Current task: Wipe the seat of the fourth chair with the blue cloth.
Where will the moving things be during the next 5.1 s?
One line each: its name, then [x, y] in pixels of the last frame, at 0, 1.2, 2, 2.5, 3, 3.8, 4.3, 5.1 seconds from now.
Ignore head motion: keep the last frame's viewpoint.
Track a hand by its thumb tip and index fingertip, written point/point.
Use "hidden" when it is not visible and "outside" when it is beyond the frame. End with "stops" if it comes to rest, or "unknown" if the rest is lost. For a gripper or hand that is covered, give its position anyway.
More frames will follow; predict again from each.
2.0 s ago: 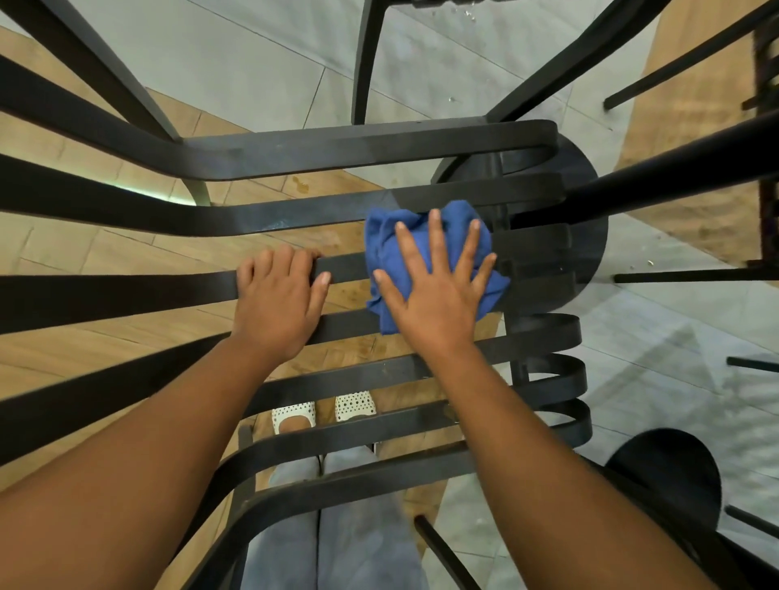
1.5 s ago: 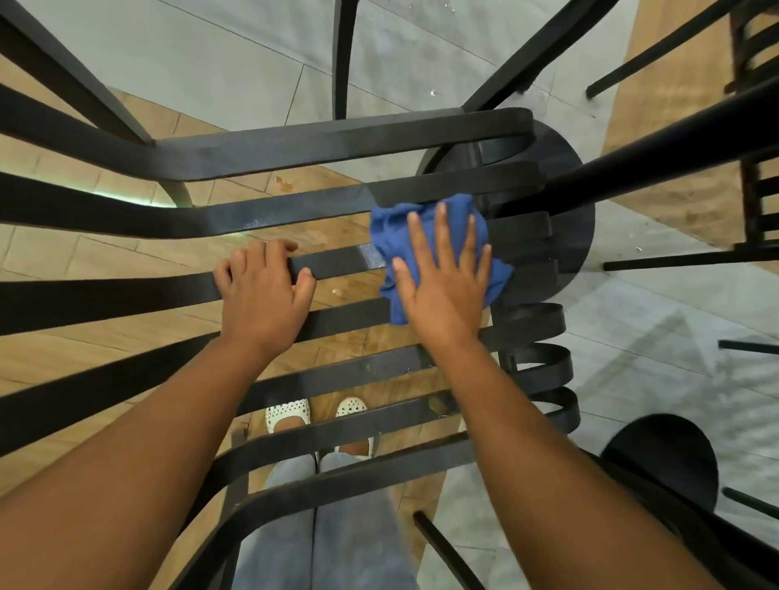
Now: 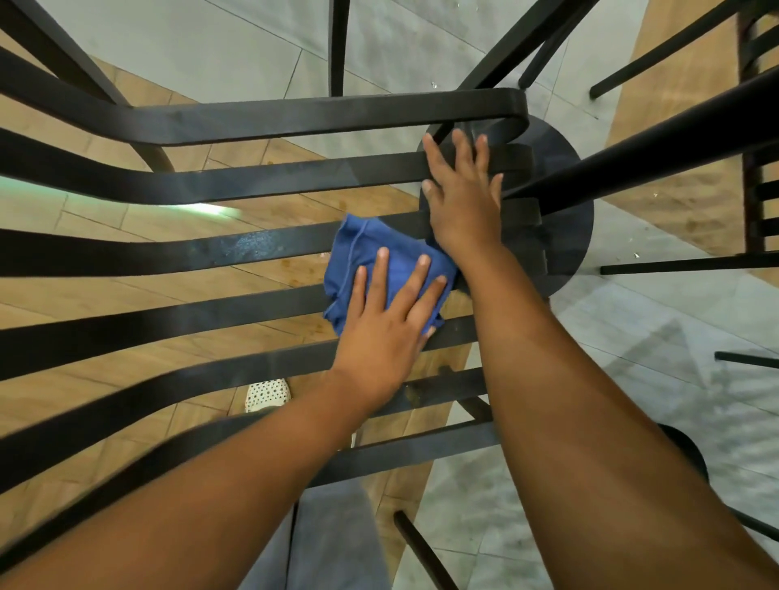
blue cloth: [385, 275] [260, 300] [320, 320] [305, 338] [238, 349] [240, 366] [237, 366] [310, 372]
left hand: [423, 318]/[425, 272] [298, 296]/[302, 266] [371, 358]/[369, 312] [362, 364]/[349, 330] [298, 376]/[283, 334] [290, 400]/[281, 356] [204, 400]/[200, 353] [275, 382]/[259, 336]
right hand: [431, 178]/[429, 129] [427, 177]/[429, 127] [407, 184]/[422, 134] [406, 182]/[419, 130] [405, 182]/[420, 131] [398, 210]/[407, 159] [247, 427]/[215, 366] [283, 431]/[276, 356]

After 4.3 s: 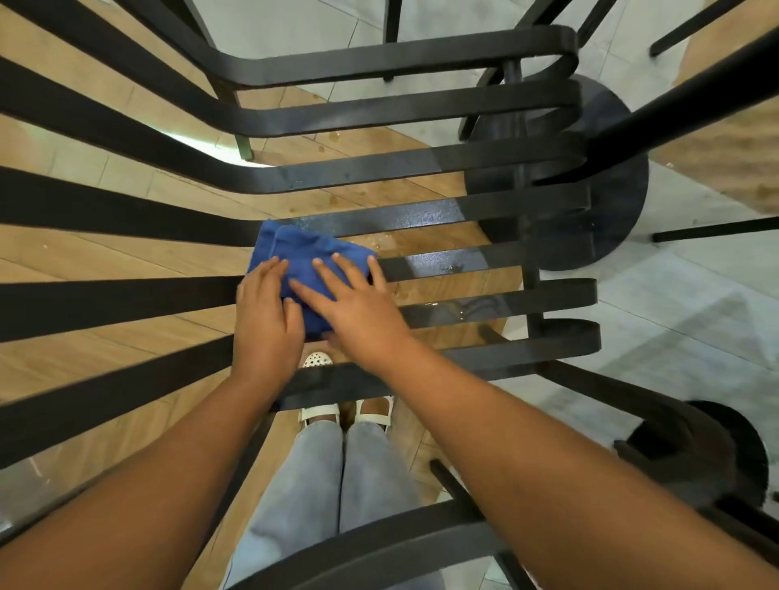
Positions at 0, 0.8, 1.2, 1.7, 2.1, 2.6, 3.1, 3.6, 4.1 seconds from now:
blue cloth: [312, 273] [370, 286] [465, 281] [502, 265] [480, 267] [521, 261] [514, 303] [420, 329] [304, 345]
left hand: [287, 296]/[283, 259] [343, 286]/[328, 251] [395, 284]/[383, 242] [408, 271]/[395, 241] [405, 270]/[391, 243] [407, 269]/[393, 242] [402, 276]/[396, 238] [369, 271]/[372, 235] [342, 263]/[349, 238]
right hand: [318, 325]/[294, 272] [346, 335]/[342, 269] [438, 324]/[464, 250] [461, 274]/[516, 226] [436, 271]/[488, 226] [487, 266]/[537, 222] [509, 332]/[500, 272] [423, 390]/[389, 313] [307, 391]/[276, 332]

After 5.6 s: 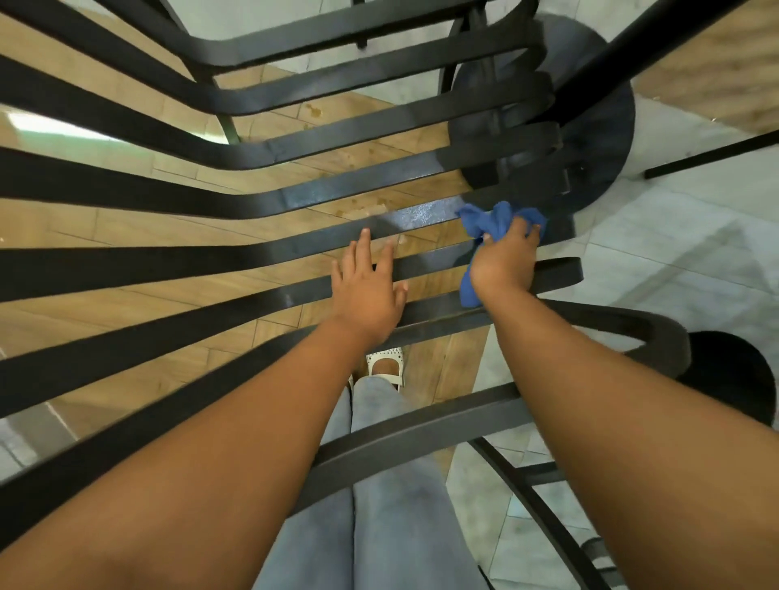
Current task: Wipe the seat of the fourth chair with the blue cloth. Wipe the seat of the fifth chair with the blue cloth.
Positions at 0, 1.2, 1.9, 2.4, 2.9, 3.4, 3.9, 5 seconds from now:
blue cloth: [497, 240] [286, 233] [142, 14] outside outside outside outside outside
left hand: [404, 278]/[388, 233] [197, 238]/[210, 191] outside outside outside outside outside outside
right hand: [490, 236]/[513, 217] [256, 229]/[343, 189] outside outside outside outside outside outside

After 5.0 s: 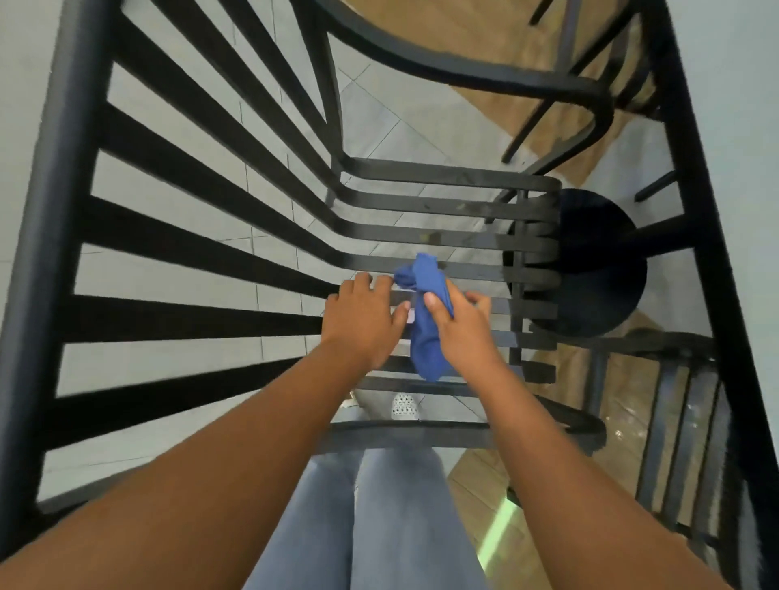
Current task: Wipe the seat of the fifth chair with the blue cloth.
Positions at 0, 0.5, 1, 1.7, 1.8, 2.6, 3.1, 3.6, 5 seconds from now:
blue cloth: [428, 314] [412, 228] [402, 181] [395, 186] [411, 187] [469, 190] [448, 187] [511, 189] [506, 233]
left hand: [404, 297]/[386, 276] [385, 232]/[371, 219] [377, 187]/[370, 169] [381, 178]/[377, 167] [382, 181]/[382, 168] [417, 194]/[399, 199] [417, 187]/[396, 205] stops
right hand: [429, 291]/[433, 272] [416, 212]/[420, 203] [393, 169]/[417, 149] [369, 191]/[375, 157] [392, 186]/[397, 161] [453, 188]/[461, 162] [430, 185]/[444, 160] [491, 188]/[515, 163] [490, 238]/[507, 205]

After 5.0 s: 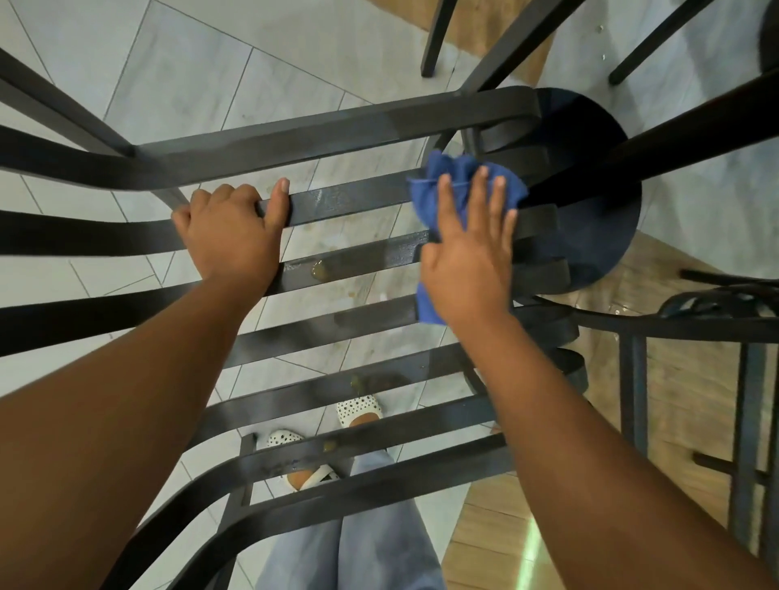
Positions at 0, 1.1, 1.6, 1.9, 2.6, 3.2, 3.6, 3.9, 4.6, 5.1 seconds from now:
blue cloth: [463, 219] [397, 257] [485, 272] [408, 300] [380, 323] [386, 335] [259, 363] [268, 375] [250, 334] [337, 329]
left hand: [275, 176]/[255, 209] [275, 176]/[255, 210] [276, 174]/[253, 209] [276, 175]/[254, 210] [272, 201]/[252, 189] [444, 333]/[409, 283] [290, 357]/[269, 314] [313, 348]/[262, 319] [270, 317]/[232, 270] [367, 352]/[361, 300]
right hand: [436, 235]/[451, 167] [371, 280]/[376, 209] [465, 305]/[467, 247] [375, 330]/[383, 263] [367, 339]/[366, 263] [430, 245]/[417, 196] [432, 243]/[413, 201] [435, 242]/[413, 198] [439, 243]/[412, 200] [433, 240]/[411, 201]

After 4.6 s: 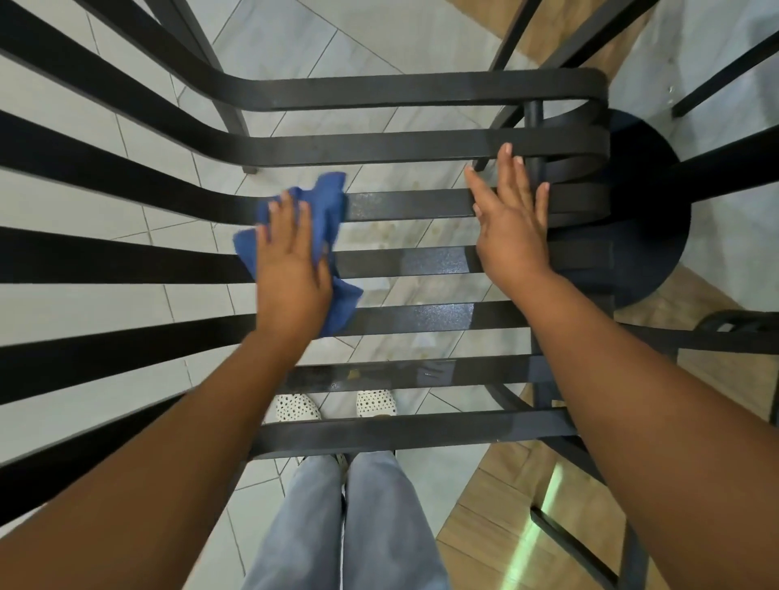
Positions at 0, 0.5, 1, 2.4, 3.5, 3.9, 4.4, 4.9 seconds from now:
blue cloth: [299, 253] [378, 266] [404, 324] [345, 328] [441, 335] [471, 340] [522, 339] [497, 336]
left hand: [321, 240]/[297, 190] [403, 292]/[405, 244] [432, 336]/[449, 284] [324, 332]/[323, 296] [367, 335]/[349, 296] [383, 322]/[362, 307] [414, 317]/[385, 309] [413, 317]/[385, 311]
right hand: [488, 205]/[471, 159] [484, 200]/[469, 160] [483, 200]/[466, 159] [330, 404]/[325, 317] [373, 375]/[396, 312] [403, 337]/[439, 290] [474, 316]/[507, 283] [442, 321]/[473, 285]

